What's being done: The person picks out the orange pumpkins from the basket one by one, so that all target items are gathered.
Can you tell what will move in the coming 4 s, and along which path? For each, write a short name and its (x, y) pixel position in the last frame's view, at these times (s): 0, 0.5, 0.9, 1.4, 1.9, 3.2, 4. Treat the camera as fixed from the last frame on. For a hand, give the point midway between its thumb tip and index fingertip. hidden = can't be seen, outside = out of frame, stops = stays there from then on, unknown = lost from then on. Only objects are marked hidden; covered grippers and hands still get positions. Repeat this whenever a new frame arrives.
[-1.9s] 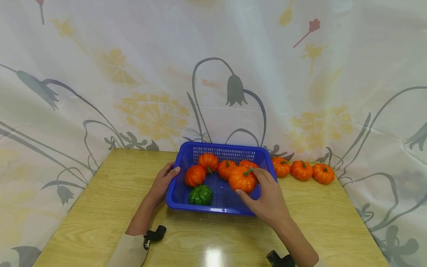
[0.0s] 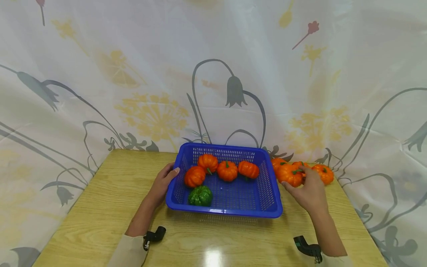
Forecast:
orange pumpkin: (290, 176) (288, 181) (286, 184) (285, 185) (286, 192) stops
right hand: (293, 175) (290, 180) (286, 185) (287, 186) (289, 182) (254, 168) (248, 168)

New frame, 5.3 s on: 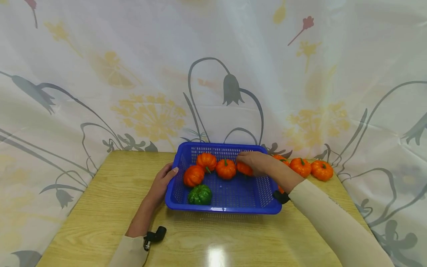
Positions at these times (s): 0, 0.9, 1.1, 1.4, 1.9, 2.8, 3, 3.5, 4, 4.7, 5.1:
orange pumpkin: (245, 168) (247, 166) (248, 166) (250, 167) (256, 167) (281, 170) (287, 173) (301, 176) (309, 179) (307, 185) (306, 186)
right hand: (246, 167) (248, 164) (250, 164) (253, 164) (262, 164) (289, 171) (293, 174) (307, 179) (315, 181) (315, 187) (313, 187)

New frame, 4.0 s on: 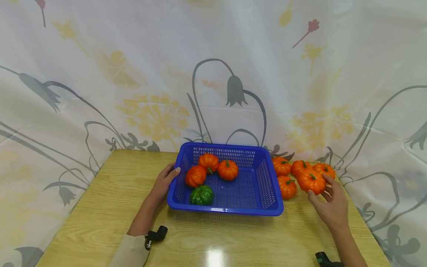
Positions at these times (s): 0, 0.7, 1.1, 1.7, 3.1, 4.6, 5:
right hand: (317, 184) (316, 189) (315, 189) (319, 187) (252, 158) (228, 170) (230, 173)

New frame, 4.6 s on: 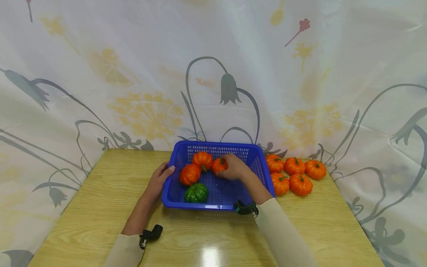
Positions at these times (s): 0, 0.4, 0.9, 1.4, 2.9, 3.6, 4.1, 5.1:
orange pumpkin: (220, 167) (219, 171) (220, 172) (222, 168) (251, 165) (279, 163) (295, 163) (323, 173)
right hand: (223, 168) (224, 170) (224, 170) (225, 166) (255, 165) (282, 162) (298, 161) (328, 171)

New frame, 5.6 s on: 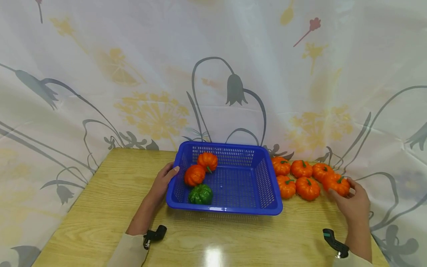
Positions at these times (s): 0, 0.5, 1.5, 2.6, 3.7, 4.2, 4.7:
orange pumpkin: (207, 162) (207, 162) (207, 162) (207, 162) (207, 162) (209, 165) (216, 164)
right hand: (341, 183) (340, 189) (338, 174) (256, 151) (210, 162) (214, 163) (216, 164)

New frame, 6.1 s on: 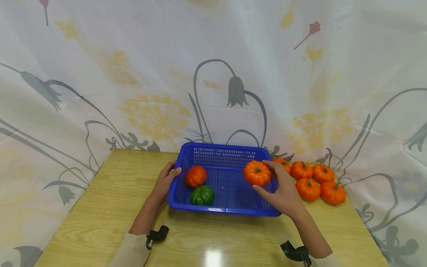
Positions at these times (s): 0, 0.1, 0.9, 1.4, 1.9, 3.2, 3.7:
orange pumpkin: (257, 174) (261, 176) (288, 189) (296, 198) (293, 208) (291, 213) (291, 213)
right hand: (260, 174) (265, 177) (288, 187) (295, 196) (289, 206) (272, 191) (233, 177)

